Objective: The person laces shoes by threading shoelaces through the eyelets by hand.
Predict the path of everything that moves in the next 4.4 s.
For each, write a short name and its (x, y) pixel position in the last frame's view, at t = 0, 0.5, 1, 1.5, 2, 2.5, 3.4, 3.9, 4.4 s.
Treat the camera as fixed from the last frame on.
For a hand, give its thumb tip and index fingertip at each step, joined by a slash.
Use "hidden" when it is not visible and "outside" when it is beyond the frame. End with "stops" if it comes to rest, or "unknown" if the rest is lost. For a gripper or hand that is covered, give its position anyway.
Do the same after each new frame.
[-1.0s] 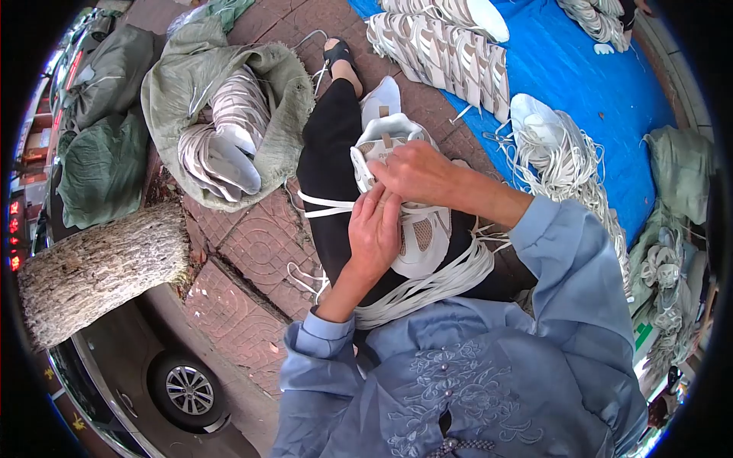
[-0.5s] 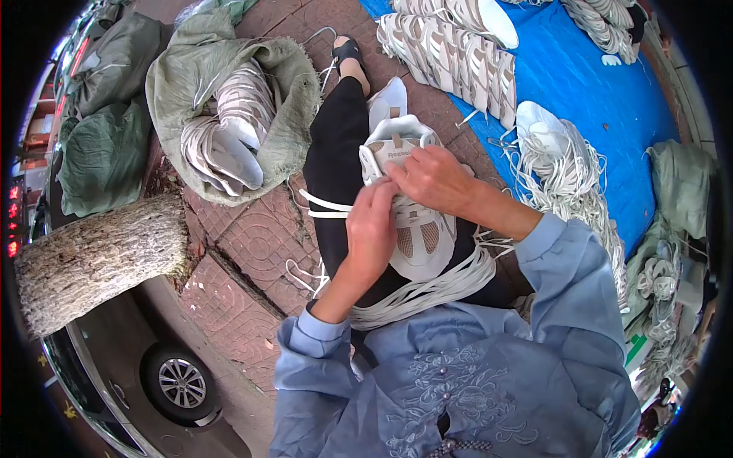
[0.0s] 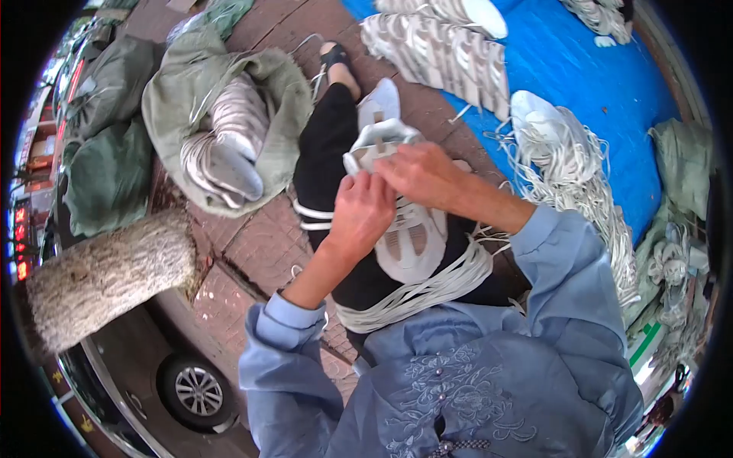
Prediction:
white flat shoelace: (403, 210) (406, 199) (408, 197) (395, 194) (392, 182) (390, 184) (402, 192) (393, 195) (387, 190)
left hand: (379, 198)/(379, 188) (381, 186)/(384, 184) (379, 186)/(381, 179) (359, 186)/(359, 184) (245, 190)/(244, 191) (243, 196)/(243, 179) (401, 181)/(397, 175) (371, 174)/(374, 178) (354, 186)/(354, 179)
right hand: (389, 178)/(388, 171) (387, 175)/(387, 165) (394, 167)/(385, 158) (380, 165)/(382, 159) (487, 74)/(478, 67) (480, 18)/(469, 15) (407, 170)/(394, 158) (399, 189)/(394, 174) (414, 171)/(407, 173)

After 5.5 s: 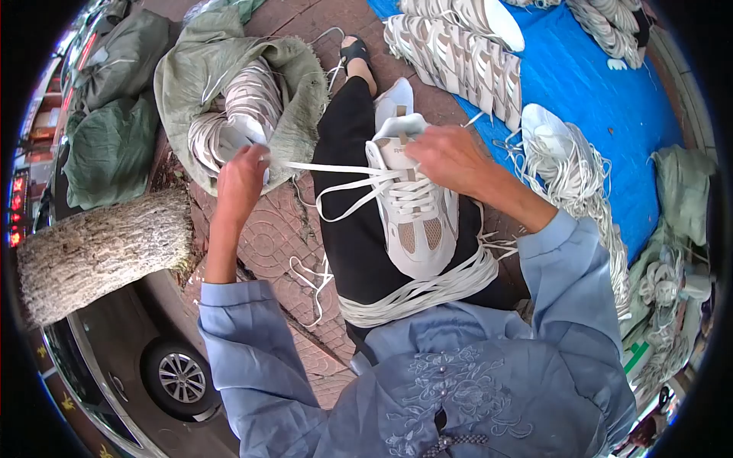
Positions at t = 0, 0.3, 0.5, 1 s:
left hand: (264, 163)/(264, 159) (337, 194)/(326, 182) (374, 201)/(359, 181) (385, 174)/(377, 173)
right hand: (426, 160)/(415, 154) (508, 121)/(504, 115) (532, 121)/(530, 114) (531, 129)/(530, 120)

